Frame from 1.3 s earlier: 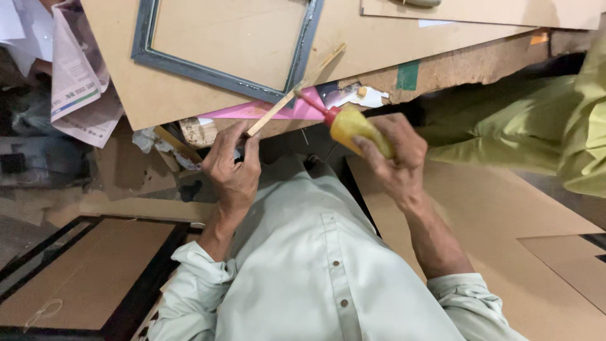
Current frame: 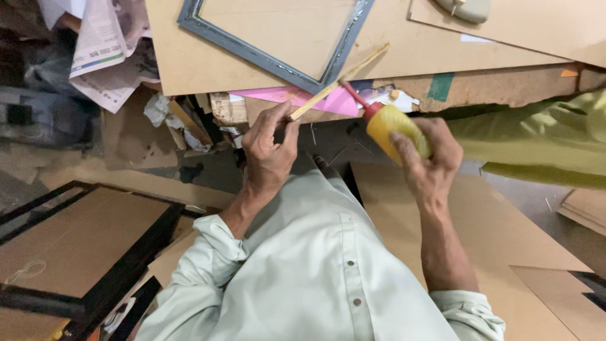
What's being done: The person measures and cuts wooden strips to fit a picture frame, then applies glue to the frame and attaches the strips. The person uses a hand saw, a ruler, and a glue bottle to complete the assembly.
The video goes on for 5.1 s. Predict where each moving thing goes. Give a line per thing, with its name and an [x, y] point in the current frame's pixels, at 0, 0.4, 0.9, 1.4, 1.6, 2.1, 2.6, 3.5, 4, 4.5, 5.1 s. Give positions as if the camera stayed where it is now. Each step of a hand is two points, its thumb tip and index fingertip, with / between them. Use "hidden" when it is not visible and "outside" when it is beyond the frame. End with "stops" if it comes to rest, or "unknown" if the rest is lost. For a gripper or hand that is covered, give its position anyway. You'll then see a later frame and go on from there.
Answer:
yellow glue bottle with red nozzle: [394, 131] [395, 129] [420, 104] [501, 55] [442, 35] [416, 33] stops
thin wooden strip: [339, 82] [337, 82] [337, 81] [327, 52] [311, 15] outside [261, 42] [258, 66] [256, 73] [258, 72] [258, 82]
left hand: [294, 118]/[288, 101] [291, 119]/[283, 102] [289, 118]/[282, 104] [250, 70]/[239, 51] [229, 38]/[214, 17] [240, 43]/[234, 27] [207, 83]/[188, 47] [220, 53]/[196, 38] [216, 59]/[194, 42] [217, 61]/[196, 46] [216, 64]/[196, 55]
right hand: [388, 142]/[399, 131] [404, 126]/[418, 115] [423, 102]/[437, 93] [496, 66]/[509, 49] [434, 44]/[466, 26] [357, 68]/[390, 50] [291, 67]/[280, 46] [278, 98]/[269, 67] [276, 105]/[268, 73] [288, 106]/[288, 75] [325, 128]/[328, 110]

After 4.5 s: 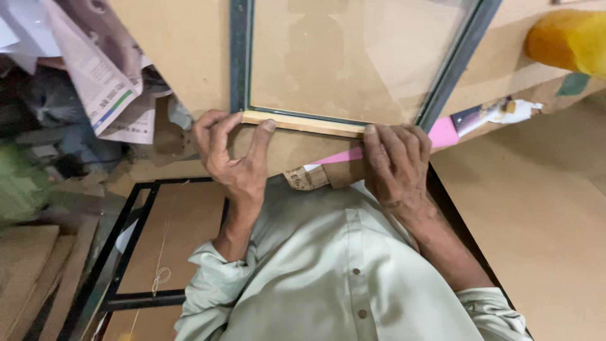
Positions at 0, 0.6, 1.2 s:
right hand: [370, 152]/[371, 128] [413, 154]/[418, 139] [410, 156]/[417, 133]

